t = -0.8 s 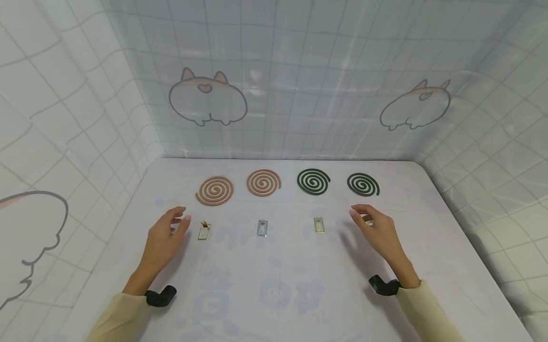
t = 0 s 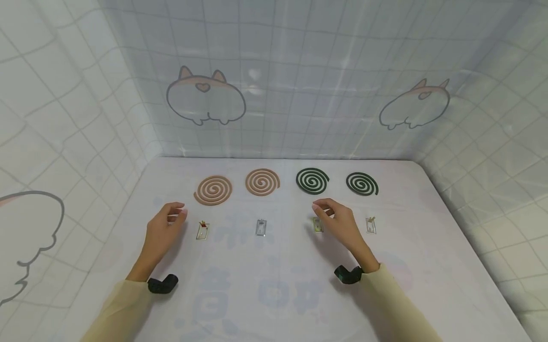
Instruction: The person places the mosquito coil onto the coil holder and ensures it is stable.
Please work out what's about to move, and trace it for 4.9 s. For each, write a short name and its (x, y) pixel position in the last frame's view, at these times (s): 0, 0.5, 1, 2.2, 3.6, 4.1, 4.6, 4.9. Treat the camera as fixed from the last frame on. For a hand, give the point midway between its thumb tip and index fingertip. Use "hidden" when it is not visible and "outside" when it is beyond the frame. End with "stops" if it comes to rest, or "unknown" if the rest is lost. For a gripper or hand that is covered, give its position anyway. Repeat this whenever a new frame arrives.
left hand: (174, 208) (173, 205) (175, 199) (180, 196) (186, 194) stops
right hand: (307, 206) (281, 204) (253, 203) (226, 192) (217, 189) stops

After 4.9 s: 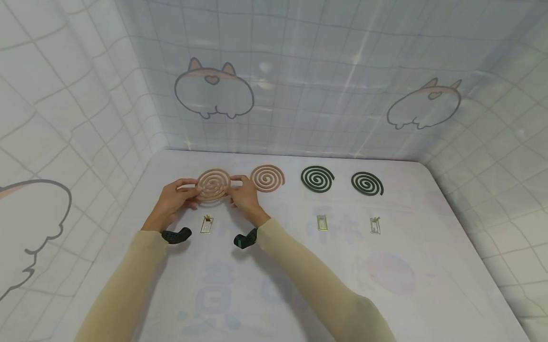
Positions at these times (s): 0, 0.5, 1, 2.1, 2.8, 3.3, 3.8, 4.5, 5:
brown mosquito coil: (213, 183) (213, 184) (213, 186) (214, 195) (211, 201) (210, 207) (208, 211) (207, 215) (208, 217)
left hand: (189, 187) (191, 189) (192, 190) (194, 198) (191, 204) (191, 209) (189, 214) (189, 219) (189, 219)
right hand: (218, 183) (217, 183) (218, 185) (219, 191) (213, 202) (212, 208) (211, 211) (208, 216) (209, 216)

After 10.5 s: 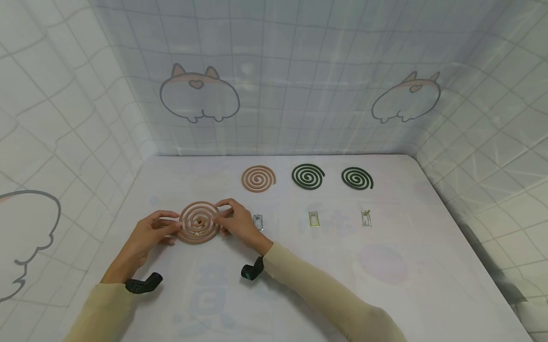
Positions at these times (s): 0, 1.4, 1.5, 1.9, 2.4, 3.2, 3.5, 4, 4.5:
left hand: (169, 223) (180, 196) (184, 193) (201, 188) (217, 184) (230, 181) (230, 180) stops
right hand: (204, 213) (224, 193) (227, 192) (240, 188) (253, 184) (260, 181) (262, 180) stops

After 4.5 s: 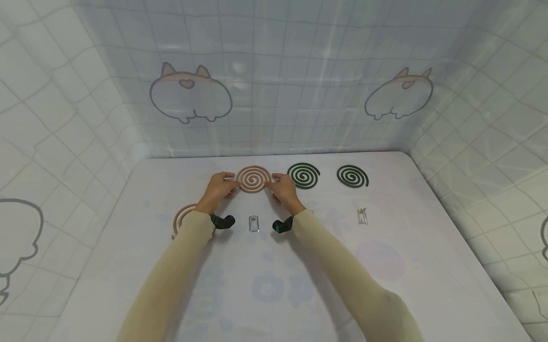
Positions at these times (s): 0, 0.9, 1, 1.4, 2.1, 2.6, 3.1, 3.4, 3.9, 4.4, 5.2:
brown mosquito coil: (253, 179) (253, 178) (252, 178) (252, 179) (250, 180) (252, 178) (254, 181) (255, 183) (254, 185) (253, 190) (251, 189)
left hand: (228, 179) (229, 178) (229, 178) (229, 178) (230, 180) (232, 181) (234, 184) (234, 186) (234, 188) stops

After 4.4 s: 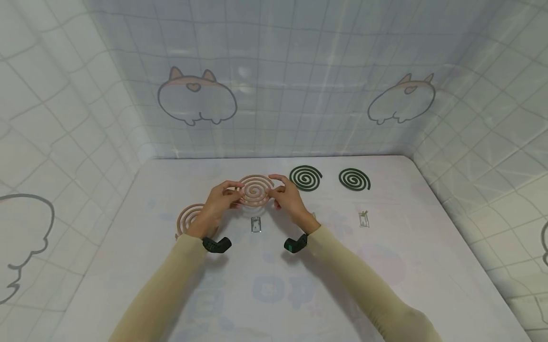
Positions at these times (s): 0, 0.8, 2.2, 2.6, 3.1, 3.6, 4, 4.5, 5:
brown mosquito coil: (255, 191) (254, 190) (254, 201) (254, 205) (254, 209) (254, 212) stops
left hand: (235, 189) (234, 191) (236, 206) (236, 210) (237, 215) (237, 218) stops
right hand: (260, 183) (260, 185) (257, 197) (257, 200) (257, 203) (257, 206) stops

